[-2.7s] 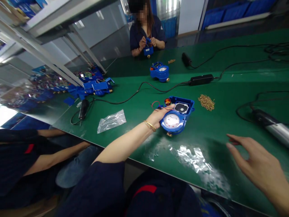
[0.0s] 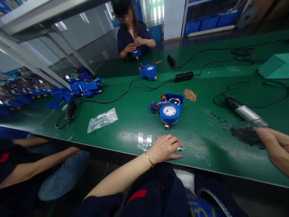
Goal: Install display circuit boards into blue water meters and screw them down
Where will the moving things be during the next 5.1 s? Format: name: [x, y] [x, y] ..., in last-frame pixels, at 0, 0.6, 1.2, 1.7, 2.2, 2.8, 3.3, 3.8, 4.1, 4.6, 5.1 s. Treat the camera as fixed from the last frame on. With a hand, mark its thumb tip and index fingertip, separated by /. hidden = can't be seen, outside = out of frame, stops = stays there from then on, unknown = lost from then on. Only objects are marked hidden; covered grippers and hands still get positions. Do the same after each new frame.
bunch of clear film sheets with green dots: hidden [229, 137] [211, 143] [175, 131] [165, 135] [168, 141] [180, 160] [187, 172] [163, 160] [157, 160] [157, 161]
small clear film piece: [181, 148] [181, 148] [181, 148] [181, 148] [181, 148] [181, 148] [181, 148] [181, 148] [176, 143] [165, 141] [166, 141]
left hand: [182, 155]/[179, 146] [175, 142]/[174, 143] [207, 143]/[207, 141] [172, 133]/[173, 131] [161, 138]/[163, 136] [161, 143]/[165, 141] [172, 157]/[178, 159] [177, 168]/[180, 169] [154, 161]/[158, 162] [150, 163]/[155, 161] [150, 164]/[154, 162]

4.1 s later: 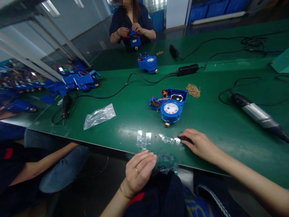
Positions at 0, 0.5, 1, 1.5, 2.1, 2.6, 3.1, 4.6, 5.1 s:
bunch of clear film sheets with green dots: [163, 163] [157, 163] [156, 163] [154, 165] [156, 163] [156, 161] [161, 165] [166, 163] [166, 163]
small clear film piece: [177, 142] [165, 139] [165, 139] [177, 143] [169, 141] [168, 141] [175, 140] hidden hidden
small clear film piece: [164, 139] [164, 139] [164, 139] [164, 139] [164, 139] [164, 139] hidden [178, 142] [178, 142]
left hand: [152, 164]/[157, 165] [149, 165]/[154, 163] [148, 166]/[153, 164] [146, 165]/[150, 164] [148, 165]/[152, 163] [148, 163]/[153, 161] [155, 164]/[158, 163] [157, 163]/[161, 162] [156, 163]/[162, 162]
right hand: [183, 139]/[180, 138] [166, 138]/[162, 135] [168, 137]/[166, 136] [188, 133]/[189, 138] [174, 142]/[174, 141] [175, 140]/[174, 143] [173, 133]/[175, 136] [180, 140]/[178, 140] [180, 137]/[181, 142]

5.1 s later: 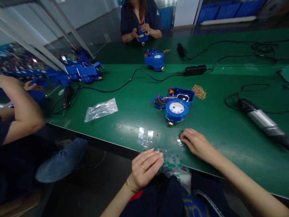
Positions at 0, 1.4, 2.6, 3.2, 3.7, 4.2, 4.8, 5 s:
bunch of clear film sheets with green dots: [168, 162] [128, 159] [132, 165] [140, 168] [149, 172] [133, 165] [139, 166] [140, 167]
clear film strip: [145, 136] [143, 140] [142, 142] [142, 140] hidden hidden hidden hidden
left hand: [159, 162]/[164, 161] [121, 163]/[125, 163] [127, 170]/[129, 169] [135, 172]/[138, 170] [144, 170]/[145, 174] [126, 173]/[129, 168] [132, 172]/[135, 168] [133, 173]/[137, 168]
right hand: [182, 138]/[183, 142] [150, 137]/[145, 135] [142, 131]/[142, 134] [142, 126]/[146, 127] [135, 151]/[138, 156] [152, 134]/[149, 134] [150, 133]/[150, 135] [149, 134]/[151, 138]

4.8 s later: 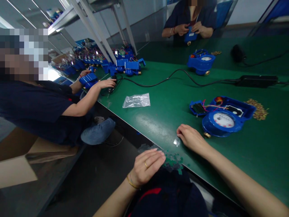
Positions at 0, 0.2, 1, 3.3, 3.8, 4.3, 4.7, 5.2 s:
blue water meter: [225, 118] [225, 118] [225, 118] [225, 118] [225, 118] [223, 115] [229, 125] [237, 140]
blue cover with display circuit board: [197, 108] [197, 108] [197, 108] [197, 108] [197, 108] [197, 108] [197, 108] [201, 122]
bunch of clear film sheets with green dots: [168, 160] [170, 161] [192, 180] hidden hidden hidden hidden hidden
clear plastic bag: [136, 101] [136, 101] [136, 101] hidden [136, 93] stops
left hand: [160, 162]/[165, 160] [162, 163]/[166, 161] [186, 182]/[185, 183] unknown
right hand: [179, 134]/[179, 136] [179, 134]/[180, 139] [185, 156]/[183, 142] unknown

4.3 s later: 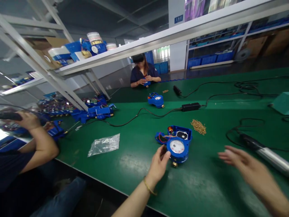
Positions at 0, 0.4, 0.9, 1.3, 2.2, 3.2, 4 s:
blue water meter: [179, 145] [186, 153] [198, 165] stops
blue cover with display circuit board: [161, 138] [161, 138] [170, 155] [174, 133] [189, 127] [196, 128] [198, 129]
left hand: [170, 152]/[168, 146] [175, 160]/[176, 154] [169, 158]/[172, 158] [166, 134]/[168, 130] [187, 135]/[186, 141] [189, 136]/[189, 141] [190, 138]/[188, 140]
right hand: [224, 146]/[223, 145] [191, 153]/[195, 148] [205, 168]/[209, 160] [215, 151]/[217, 140] [195, 137]/[195, 134] [202, 137]/[201, 134] [205, 137]/[203, 135]

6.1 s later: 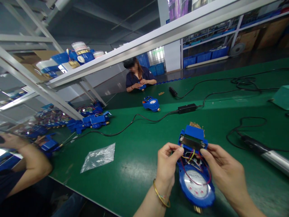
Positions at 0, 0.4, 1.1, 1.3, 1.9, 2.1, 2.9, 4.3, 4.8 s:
blue cover with display circuit board: [193, 139] [193, 139] [193, 140] [193, 140] [193, 142] [194, 142] [192, 143] [182, 137] [183, 139]
left hand: [184, 149]/[181, 151] [184, 149]/[182, 150] [186, 150]/[183, 153] [184, 150]/[183, 151] [184, 150]/[183, 152] [185, 148]/[180, 137] [189, 153]/[189, 132] [180, 145]/[179, 131] [182, 148]/[180, 130]
right hand: [200, 151]/[199, 147] [200, 150]/[199, 147] [200, 149]/[199, 147] [200, 149]/[199, 147] [201, 147]/[199, 146] [202, 147]/[199, 146] [205, 143]/[200, 141] [183, 145]/[187, 149] [184, 146]/[188, 151]

